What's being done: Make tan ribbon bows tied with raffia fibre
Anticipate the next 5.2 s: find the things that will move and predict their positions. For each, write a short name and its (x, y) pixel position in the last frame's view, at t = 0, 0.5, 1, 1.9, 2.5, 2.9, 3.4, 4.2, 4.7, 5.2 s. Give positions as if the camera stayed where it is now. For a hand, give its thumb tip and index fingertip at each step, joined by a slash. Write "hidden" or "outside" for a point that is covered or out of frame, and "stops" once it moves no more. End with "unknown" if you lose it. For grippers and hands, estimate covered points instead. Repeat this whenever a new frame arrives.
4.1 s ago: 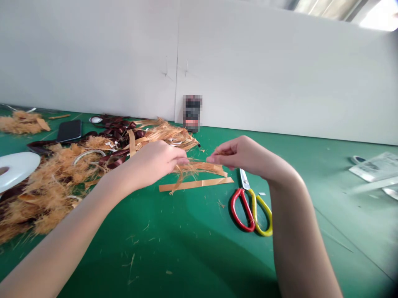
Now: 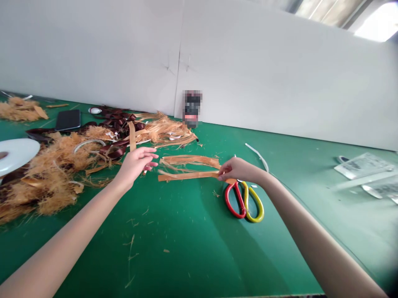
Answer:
frayed tan ribbon strip: (193, 172) (193, 169) (198, 160) (189, 156) (187, 157) (183, 154) (179, 149) (189, 161) (186, 157) (181, 155)
tuft of tan thread: hidden hidden hidden hidden (241, 120) (244, 115) (234, 147) (244, 100) (252, 114) (271, 128)
left hand: (155, 157)/(157, 152) (157, 160)/(158, 159) (200, 152)/(192, 140) (192, 150)/(184, 131) (190, 154)/(182, 133) (187, 151)/(180, 132) (183, 147)/(172, 123) (195, 158)/(187, 132) (193, 158)/(186, 134) (187, 155)/(178, 128)
right hand: (220, 179)/(221, 180) (218, 173)/(222, 174) (199, 162)/(201, 164) (218, 109)/(230, 98) (235, 111)/(232, 113) (249, 103)/(238, 106) (232, 153)/(231, 167) (226, 108)/(221, 126) (296, 71)/(234, 111) (229, 142)/(238, 155)

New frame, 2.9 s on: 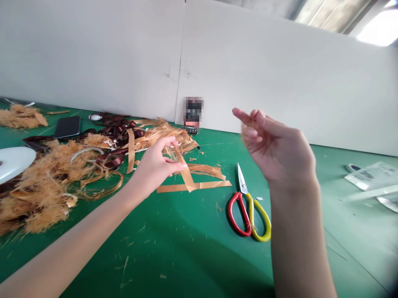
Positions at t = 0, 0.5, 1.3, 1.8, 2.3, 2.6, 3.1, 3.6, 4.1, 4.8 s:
frayed tan ribbon strip: (182, 166) (178, 160) (189, 174) (185, 169) (180, 166) (177, 164) (180, 170) (188, 168) (186, 164) (189, 159)
tuft of tan thread: (248, 127) (238, 164) (250, 112) (259, 128) (282, 145) (301, 159) (290, 97) (222, 160) hidden hidden
left hand: (187, 163)/(179, 141) (182, 159)/(171, 132) (195, 172)/(187, 142) (192, 172)/(185, 144) (186, 167)/(178, 138) (185, 168)/(178, 142) (188, 176)/(185, 146) (192, 155)/(185, 141) (187, 146)/(186, 134) (173, 143)/(181, 132)
right hand: (253, 114)/(242, 117) (237, 173)/(235, 186) (228, 120)/(223, 139) (309, 81)/(238, 124) (233, 157)/(242, 170) (346, 146)/(299, 167) (251, 130)/(244, 97) (204, 176)/(201, 155) (195, 158)/(214, 177) (181, 171)/(204, 174)

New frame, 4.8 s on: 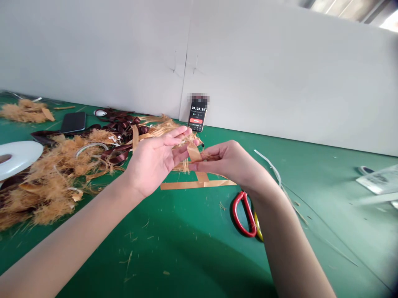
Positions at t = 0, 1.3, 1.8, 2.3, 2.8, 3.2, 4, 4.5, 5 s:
frayed tan ribbon strip: (195, 157) (212, 164) (183, 142) (178, 142) (177, 139) (181, 137) (173, 133) (184, 135) (192, 145)
tuft of tan thread: hidden hidden hidden hidden (239, 131) (220, 182) (254, 133) (266, 116) (224, 147)
left hand: (179, 140)/(187, 129) (212, 180)/(218, 159) (188, 136)/(192, 143) (183, 140)/(175, 139) (187, 142)/(187, 132) (181, 141)/(189, 126) (192, 146)/(180, 120) (197, 158)/(191, 124) (188, 138)/(191, 131)
right hand: (187, 169)/(210, 173) (216, 173)/(234, 182) (228, 174)/(231, 181) (241, 129)/(237, 153) (250, 172)/(218, 143) (259, 131)/(200, 200) (230, 154)/(233, 150) (254, 112)/(262, 99) (214, 143)/(207, 143)

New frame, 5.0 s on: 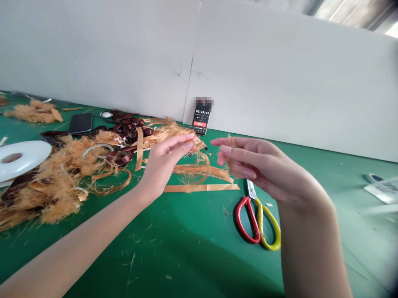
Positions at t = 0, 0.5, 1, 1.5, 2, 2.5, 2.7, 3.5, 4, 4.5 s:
frayed tan ribbon strip: (198, 149) (188, 153) (182, 168) (181, 180) (180, 180) (179, 179) (176, 176) (162, 178) (164, 183) (145, 209)
tuft of tan thread: (231, 152) (232, 175) (208, 205) (213, 223) (234, 205) (251, 190) (256, 185) (247, 186) (242, 187) (214, 216)
left hand: (195, 143)/(197, 135) (190, 142)/(183, 130) (186, 160)/(179, 144) (188, 179)/(182, 153) (186, 180)/(180, 151) (185, 180)/(179, 152) (182, 179)/(178, 155) (163, 179)/(167, 154) (167, 176)/(174, 164) (202, 213)/(203, 216)
right hand: (222, 148)/(214, 147) (209, 176)/(221, 189) (208, 232)/(202, 251) (198, 226)/(198, 216) (231, 206)/(236, 211) (251, 188)/(251, 193) (260, 175)/(261, 178) (231, 177)/(241, 177) (237, 191)/(232, 181) (210, 219)/(205, 204)

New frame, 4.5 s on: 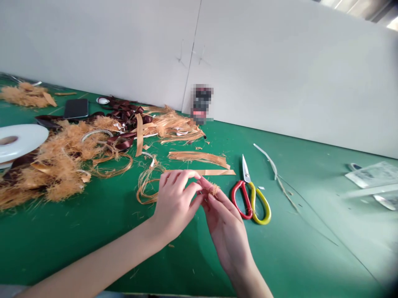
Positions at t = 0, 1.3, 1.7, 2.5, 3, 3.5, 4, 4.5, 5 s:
frayed tan ribbon strip: (149, 186) (150, 185) (149, 190) (169, 195) (169, 193) (171, 197) (181, 180) (195, 187) (219, 157)
tuft of tan thread: (214, 190) (224, 198) (217, 202) (242, 208) (215, 186) (213, 209) (176, 189) stops
left hand: (202, 189)/(203, 193) (193, 196)/(190, 200) (212, 213)/(214, 200) (179, 200)/(171, 195) (177, 195)/(174, 201) (185, 186)/(181, 189) (191, 177)/(186, 164) (208, 183)/(205, 183) (182, 175)/(182, 182)
right hand: (210, 193)/(205, 181) (278, 196)/(270, 194) (238, 196)/(215, 192) (257, 196)/(265, 187) (211, 196)/(202, 191) (206, 183)/(210, 173) (214, 197)/(216, 178) (209, 168)/(208, 174) (257, 134)/(258, 139)

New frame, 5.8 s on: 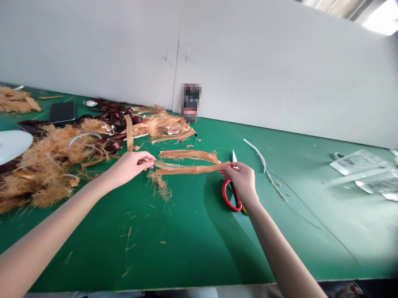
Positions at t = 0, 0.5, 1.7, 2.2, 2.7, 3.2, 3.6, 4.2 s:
tuft of tan thread: (160, 185) (160, 185) (154, 186) (153, 184) (153, 191) (155, 194) (157, 197) (142, 184)
red and yellow scissors: (236, 187) (236, 187) (240, 191) (260, 192) (213, 228) (194, 217) (182, 205) (191, 203)
left hand: (155, 164)/(155, 164) (156, 161)/(156, 160) (150, 203)/(159, 211) (151, 194)/(157, 190) (139, 193)/(152, 198) (142, 195)/(154, 201) (151, 202)/(157, 205) (131, 186)/(141, 193)
right hand: (222, 165)/(224, 167) (223, 168)/(227, 178) (239, 202)/(248, 198) (251, 198)/(251, 204) (243, 230)/(219, 261) (200, 220)/(204, 252) (185, 204)/(201, 239) (195, 219)/(215, 227)

